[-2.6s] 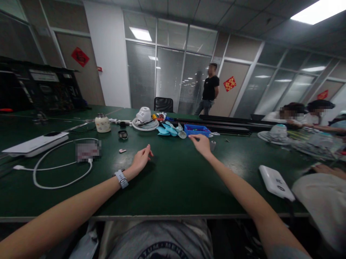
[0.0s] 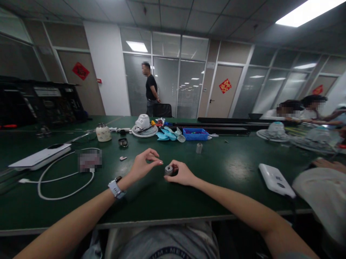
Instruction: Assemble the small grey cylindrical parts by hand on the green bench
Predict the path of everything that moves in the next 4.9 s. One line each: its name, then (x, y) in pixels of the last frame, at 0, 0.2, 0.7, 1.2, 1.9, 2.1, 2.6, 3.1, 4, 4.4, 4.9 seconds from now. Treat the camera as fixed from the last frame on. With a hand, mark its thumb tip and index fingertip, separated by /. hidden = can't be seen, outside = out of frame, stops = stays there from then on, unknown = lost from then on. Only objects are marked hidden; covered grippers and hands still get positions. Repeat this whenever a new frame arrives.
small grey metal cylinder: (169, 171) (170, 171) (188, 169) (193, 170) (211, 151) (210, 150) (214, 150) stops
tiny dark screw: (162, 163) (164, 177) (163, 176) (161, 176) (161, 176) (161, 176) (161, 176) (161, 176) (215, 145) hidden hidden
left hand: (163, 163)/(159, 157) (164, 175)/(162, 168) (165, 173)/(164, 167) (164, 167)/(164, 167) (164, 167)/(164, 168) (165, 168)/(164, 169) (165, 168)/(164, 169) (157, 159)/(156, 158) (159, 162)/(158, 160) stops
right hand: (165, 179)/(168, 171) (167, 179)/(168, 171) (184, 160)/(184, 151) (190, 180)/(184, 169) (209, 145)/(208, 149) (209, 144)/(208, 147) (218, 145)/(215, 147) (168, 173)/(164, 167) (216, 145)/(216, 145) (214, 144)/(217, 142) (197, 150)/(201, 144)

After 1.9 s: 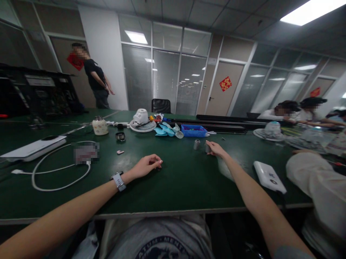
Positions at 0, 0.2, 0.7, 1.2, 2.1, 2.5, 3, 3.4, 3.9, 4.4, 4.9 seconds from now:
small grey metal cylinder: (197, 145) (197, 145) (197, 145) (197, 145) (197, 145) (197, 145) (197, 144) (184, 150) (168, 169) (167, 170) (170, 168)
tiny dark screw: hidden hidden hidden hidden hidden hidden hidden hidden hidden (165, 156) (162, 164)
tiny dark screw: (158, 170) (158, 170) (158, 170) (158, 170) (212, 141) hidden hidden hidden hidden hidden hidden
left hand: (162, 162)/(161, 163) (162, 163)/(161, 164) (162, 163)/(161, 164) (154, 153)/(153, 153) (157, 157)/(155, 155) (157, 158)/(155, 155) (157, 158)/(156, 156) (158, 156)/(157, 155) (169, 165)/(167, 154) (164, 156)/(158, 149) (161, 162)/(160, 158)
right hand: (206, 141)/(205, 145) (206, 141)/(205, 143) (215, 142)/(212, 144) (166, 168)/(162, 162) (214, 141)/(214, 141) (212, 141)/(215, 139) (195, 146)/(199, 140) (183, 154)/(183, 148) (166, 177)/(167, 169) (166, 177)/(167, 169) (168, 174)/(172, 168)

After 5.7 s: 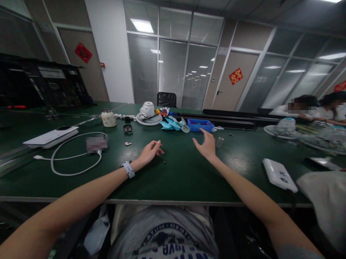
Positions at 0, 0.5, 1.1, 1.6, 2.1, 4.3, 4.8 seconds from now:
small grey metal cylinder: (198, 146) (206, 140) stops
small grey metal cylinder: (220, 142) (220, 142) hidden hidden (221, 141) (221, 136) (170, 165)
tiny dark screw: (164, 163) (171, 152) (207, 134) hidden hidden hidden hidden
left hand: (161, 142)/(162, 147) (161, 141)/(160, 146) (162, 143)/(161, 148) (154, 145)/(155, 143) (130, 143)/(128, 144) unknown
right hand: (193, 141)/(200, 131) (174, 150)/(173, 149) (208, 134)/(209, 134) (209, 134)/(209, 134) (214, 143)/(219, 136) (217, 135)/(220, 132) (167, 171)/(165, 160)

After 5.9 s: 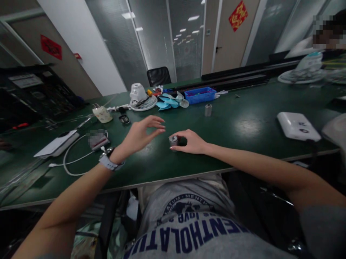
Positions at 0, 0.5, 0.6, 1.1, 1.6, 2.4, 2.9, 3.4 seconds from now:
small grey metal cylinder: (174, 142) (174, 142) (174, 140) (179, 140) (187, 133) (214, 112) (213, 113) (216, 114)
tiny dark screw: hidden hidden (174, 134) (172, 147) (169, 144) stops
left hand: (162, 129)/(161, 121) (174, 138)/(171, 131) (173, 136)/(167, 129) (171, 146)/(169, 136) (162, 130)/(165, 135) (164, 129)/(165, 138) (162, 129)/(165, 137) (160, 128)/(164, 136)
right hand: (172, 149)/(170, 139) (171, 148)/(173, 143) (173, 147)/(175, 142) (177, 147)/(178, 140) (186, 135)/(184, 130) (210, 117)/(212, 115) stops

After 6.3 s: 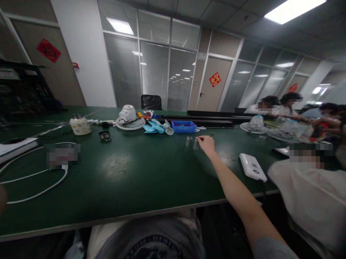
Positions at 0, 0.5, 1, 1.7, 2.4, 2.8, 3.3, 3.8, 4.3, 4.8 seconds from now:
small grey metal cylinder: (189, 142) (189, 142) (189, 142) (170, 155) (161, 158) (161, 158) (180, 144) (187, 141) stops
tiny dark screw: hidden hidden hidden hidden hidden (152, 161) (152, 165) (152, 165) (154, 162) (186, 136)
right hand: (198, 137)/(198, 138) (197, 139)/(198, 139) (193, 139)/(198, 132) (166, 154)/(171, 150) (154, 166)/(157, 158) (157, 165)/(159, 158) (177, 145)/(178, 141) (182, 144)/(188, 133) (157, 159)/(155, 158) (188, 137)/(186, 136)

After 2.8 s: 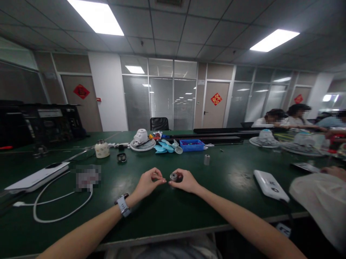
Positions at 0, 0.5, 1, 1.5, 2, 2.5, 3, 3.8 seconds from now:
small grey metal cylinder: (174, 178) (190, 163) (196, 160) stops
small grey metal cylinder: (207, 160) (207, 160) (207, 160) (207, 160) (207, 160) (207, 159) (207, 159) (169, 186)
tiny dark screw: (165, 181) (165, 185) (165, 185) (167, 182) (195, 155) hidden hidden hidden
left hand: (167, 180)/(162, 177) (162, 171)/(163, 179) (161, 171)/(162, 180) (158, 173)/(161, 178) (158, 174)/(161, 179) (160, 173)/(162, 180) (162, 172)/(161, 181) (170, 179)/(168, 172)
right hand: (170, 184)/(171, 177) (187, 164)/(188, 160) (192, 162)/(196, 152) (169, 179)/(167, 178) (197, 156)/(195, 154) (197, 155)/(196, 154) (204, 158)/(207, 154) (167, 192)/(167, 169)

